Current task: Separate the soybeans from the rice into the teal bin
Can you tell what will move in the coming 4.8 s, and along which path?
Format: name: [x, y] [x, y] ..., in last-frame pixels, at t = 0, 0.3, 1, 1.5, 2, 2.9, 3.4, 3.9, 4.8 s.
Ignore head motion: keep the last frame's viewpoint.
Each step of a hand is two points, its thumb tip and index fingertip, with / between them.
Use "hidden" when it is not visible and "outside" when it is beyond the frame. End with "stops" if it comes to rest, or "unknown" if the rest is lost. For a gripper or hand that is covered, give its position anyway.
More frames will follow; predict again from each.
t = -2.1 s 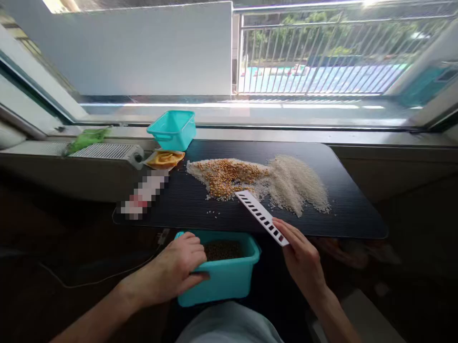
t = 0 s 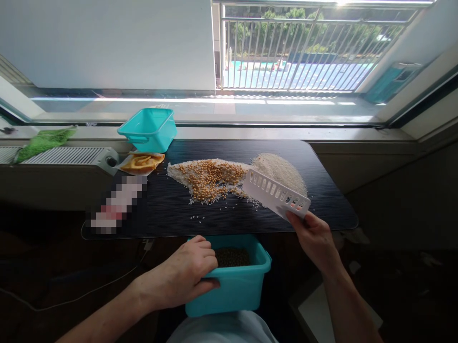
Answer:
teal plastic bin with soybeans: [227, 272] [227, 274] [226, 275] [224, 275] [222, 274] [221, 274] [220, 274] [220, 274] [214, 274]
white slotted plastic scraper: [276, 194] [281, 199] [275, 198] [271, 189] [267, 191] [268, 203] [264, 206] [268, 209] [263, 205]
left hand: [215, 280]/[205, 281] [215, 280]/[206, 283] [215, 282]/[204, 283] [212, 280]/[201, 283] [212, 279]/[201, 281] [210, 280]/[198, 281] [210, 280]/[199, 281] [209, 279]/[199, 281] [204, 279]/[193, 283]
right hand: [285, 211]/[281, 204] [289, 217]/[285, 209] [285, 214]/[282, 207] [280, 205]/[278, 199] [277, 206]/[273, 200] [280, 217]/[275, 209] [279, 222]/[272, 214] [283, 226]/[277, 218] [276, 222]/[271, 215]

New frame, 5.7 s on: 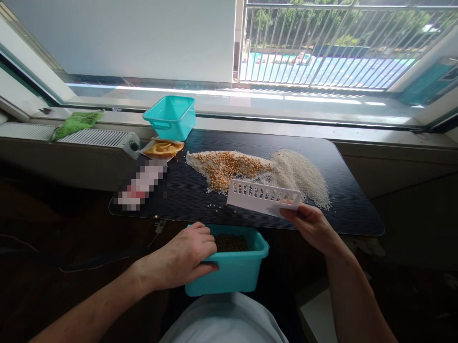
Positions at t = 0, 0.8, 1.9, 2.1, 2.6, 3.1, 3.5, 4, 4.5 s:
teal plastic bin with soybeans: [225, 259] [203, 253] [136, 245] [125, 242] [129, 262] [194, 260] [211, 264] [228, 264] [227, 263]
white slotted plastic scraper: [263, 198] [242, 203] [150, 200] [121, 201] [141, 214] [212, 230] [277, 206] [301, 179] [292, 176]
left hand: [216, 263]/[205, 264] [194, 258]/[185, 259] [128, 253]/[117, 260] [118, 249]/[109, 256] [122, 267]/[118, 271] [182, 268]/[179, 271] [199, 268]/[192, 273] [215, 266]/[208, 271] [216, 266]/[209, 268]
right hand: [279, 210]/[273, 205] [255, 217]/[248, 213] [168, 204]/[164, 204] [147, 206]/[139, 208] [162, 218]/[152, 215] [238, 245]/[224, 232] [294, 226]/[285, 212] [311, 197]/[304, 190] [302, 189]/[294, 187]

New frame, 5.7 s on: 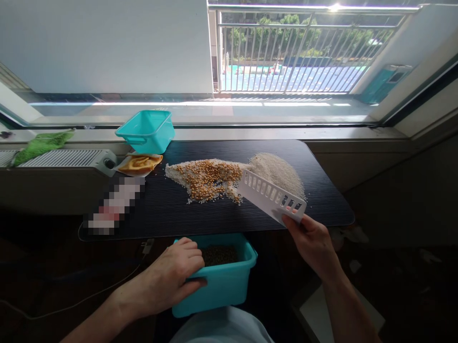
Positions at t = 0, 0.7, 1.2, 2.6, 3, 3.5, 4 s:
white slotted plastic scraper: [272, 196] [273, 205] [269, 226] [267, 203] [258, 214] [266, 209] [275, 189]
right hand: [281, 215]/[276, 207] [283, 222]/[278, 214] [287, 243]/[277, 234] [279, 219]/[274, 211] [275, 227]/[268, 221] [275, 225]/[271, 217] [281, 206]/[280, 201]

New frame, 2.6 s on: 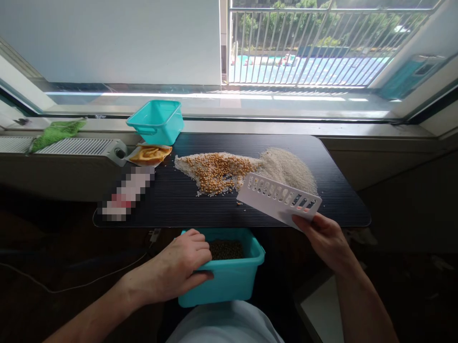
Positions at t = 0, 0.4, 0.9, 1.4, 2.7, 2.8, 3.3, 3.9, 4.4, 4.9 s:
white slotted plastic scraper: [279, 200] [269, 210] [277, 206] [288, 186] [285, 195] [285, 198] [279, 189] [273, 191] [277, 195] [267, 196]
right hand: [292, 216]/[285, 208] [287, 225]/[279, 218] [286, 223]/[282, 214] [294, 204]/[292, 199] [291, 211]/[286, 207] [292, 213]/[288, 209] [286, 203]/[283, 199] [283, 207]/[278, 203] [286, 211]/[281, 206] [278, 212]/[273, 205]

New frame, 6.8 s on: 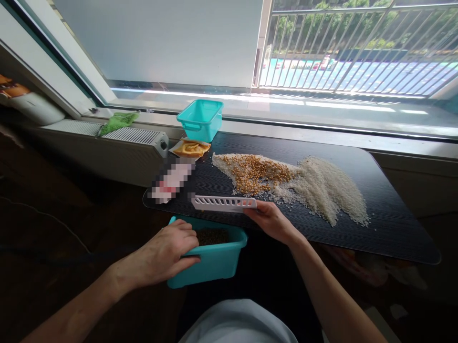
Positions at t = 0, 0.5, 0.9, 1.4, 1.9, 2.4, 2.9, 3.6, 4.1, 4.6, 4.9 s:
teal plastic bin with soybeans: [206, 251] [228, 260] [233, 260] [238, 260] [241, 262] [203, 251] [215, 256] [232, 263] stops
white slotted plastic scraper: [223, 203] [291, 194] [282, 201] [306, 218] [299, 232] [245, 218] [294, 203] [289, 213] [285, 221] [273, 215] [300, 210]
left hand: [197, 255]/[191, 259] [217, 261]/[210, 264] [223, 262]/[214, 264] [228, 262]/[219, 262] [230, 264]/[221, 264] [195, 256]/[189, 261] [203, 261]/[197, 268] [221, 267]/[213, 269] stops
right hand: [244, 210]/[235, 209] [301, 209]/[297, 203] [297, 216]/[290, 210] [322, 236]/[312, 225] [314, 248]/[301, 235] [264, 229]/[254, 223] [306, 221]/[301, 213] [305, 229]/[294, 220] [305, 239]/[291, 228] [288, 235]/[278, 225] [309, 229]/[304, 220]

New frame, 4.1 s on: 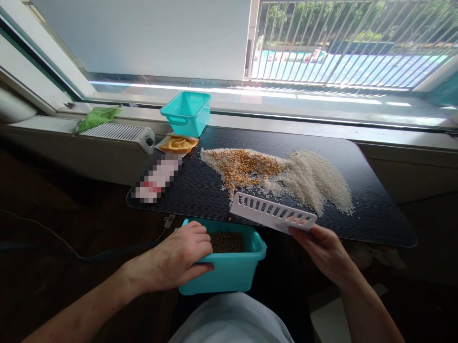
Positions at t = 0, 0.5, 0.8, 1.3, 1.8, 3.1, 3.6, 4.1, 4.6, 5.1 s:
white slotted plastic scraper: [273, 213] [261, 209] [287, 202] [275, 201] [260, 223] [276, 196] [274, 196] [242, 204] [240, 216] [294, 202]
right hand: [291, 231]/[279, 220] [275, 227]/[267, 218] [296, 221]/[292, 212] [288, 220]/[280, 210] [279, 236]/[269, 229] [286, 212]/[281, 205] [286, 214]/[279, 207] [259, 217]/[250, 214] [264, 232]/[251, 219] [305, 223]/[298, 209]

